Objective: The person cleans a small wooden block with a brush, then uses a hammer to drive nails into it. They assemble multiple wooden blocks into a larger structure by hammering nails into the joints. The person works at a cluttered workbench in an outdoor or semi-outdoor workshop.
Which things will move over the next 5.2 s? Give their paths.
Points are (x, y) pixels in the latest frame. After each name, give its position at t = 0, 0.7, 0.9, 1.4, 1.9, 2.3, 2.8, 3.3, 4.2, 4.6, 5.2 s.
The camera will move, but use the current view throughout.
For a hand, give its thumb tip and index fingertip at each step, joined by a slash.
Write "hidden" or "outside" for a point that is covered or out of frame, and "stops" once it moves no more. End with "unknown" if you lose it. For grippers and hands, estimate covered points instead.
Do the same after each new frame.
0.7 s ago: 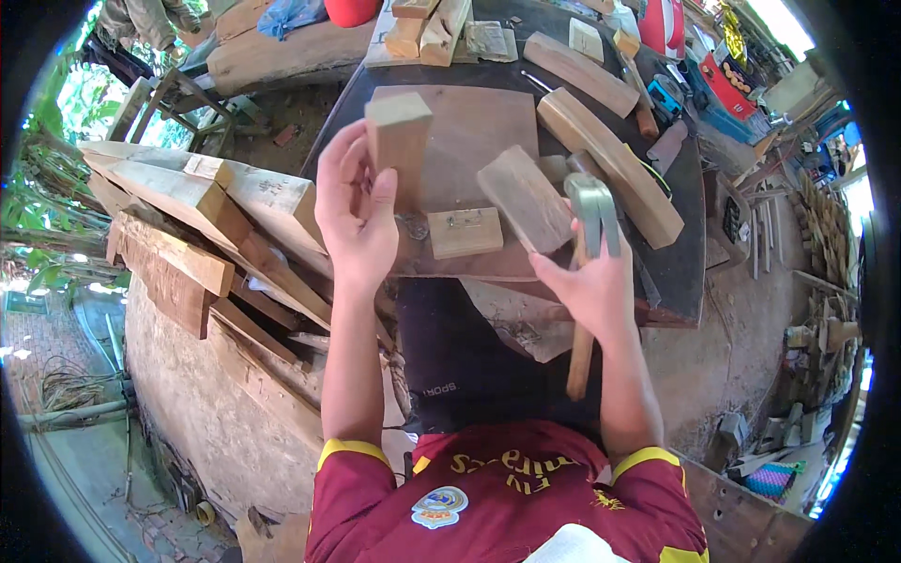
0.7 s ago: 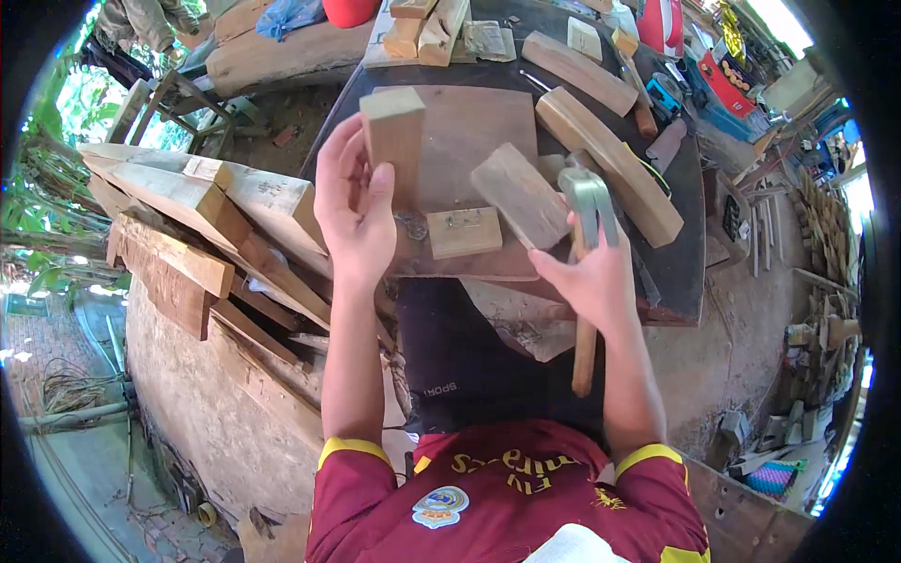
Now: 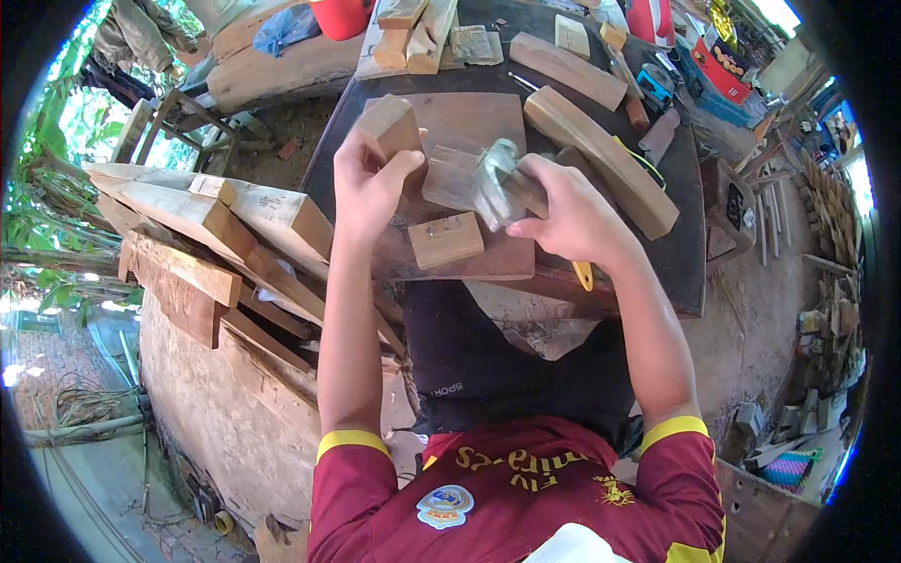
claw hammer with wooden handle: (542, 205) (534, 214) (550, 189) (505, 51) (553, 42) (703, 340) (660, 398) hidden hidden hidden (687, 390)
tall square wooden post block: (393, 138) (396, 121) (409, 120) (424, 120) (422, 114) (418, 129) stops
left hand: (415, 155)/(404, 120) (423, 110)/(417, 101) (439, 120)/(428, 104) (451, 120)/(440, 96) (453, 122)/(441, 98) (428, 160)/(375, 67) outside (474, 53)/(457, 36) (561, 38)/(551, 35) (539, 12)/(532, 5) (488, 282)/(431, 221)
right hand: (514, 226)/(521, 174) (508, 225)/(517, 180) (526, 200)/(536, 162) (477, 40)/(515, 74) (516, 48)/(551, 66) (728, 294)/(708, 301) (671, 385)/(665, 390) (580, 481)/(577, 488) (596, 418)/(598, 424) (596, 417)/(600, 421) (677, 382)/(689, 388)

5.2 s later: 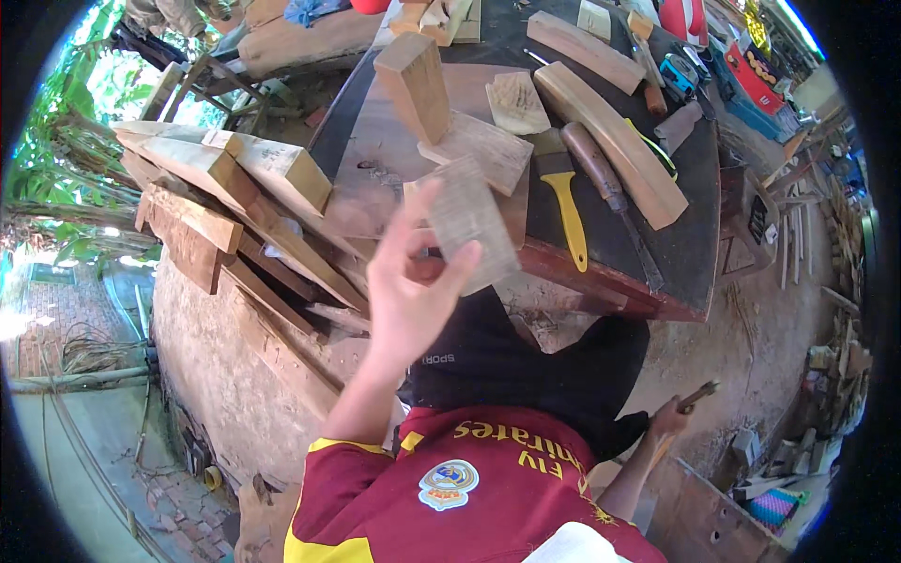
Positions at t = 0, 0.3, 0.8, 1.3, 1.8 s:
claw hammer with wooden handle: (686, 404) (704, 380) (653, 285) (592, 228) (594, 227)
tall square wooden post block: (415, 87) (415, 87) (415, 87) (415, 87) (374, 91)
flat grey saw-marked wooden block: (469, 225) (505, 169) (497, 160) (501, 166) (522, 162)
left hand: (474, 247)/(424, 181) (525, 213)/(498, 165) (488, 197)/(484, 167) (394, 147)/(387, 86) (397, 118)/(379, 104)
right hand: (677, 394)/(689, 403) (709, 353)/(725, 355) (622, 277)/(654, 253) (549, 196)/(588, 187) (569, 185)/(602, 184)

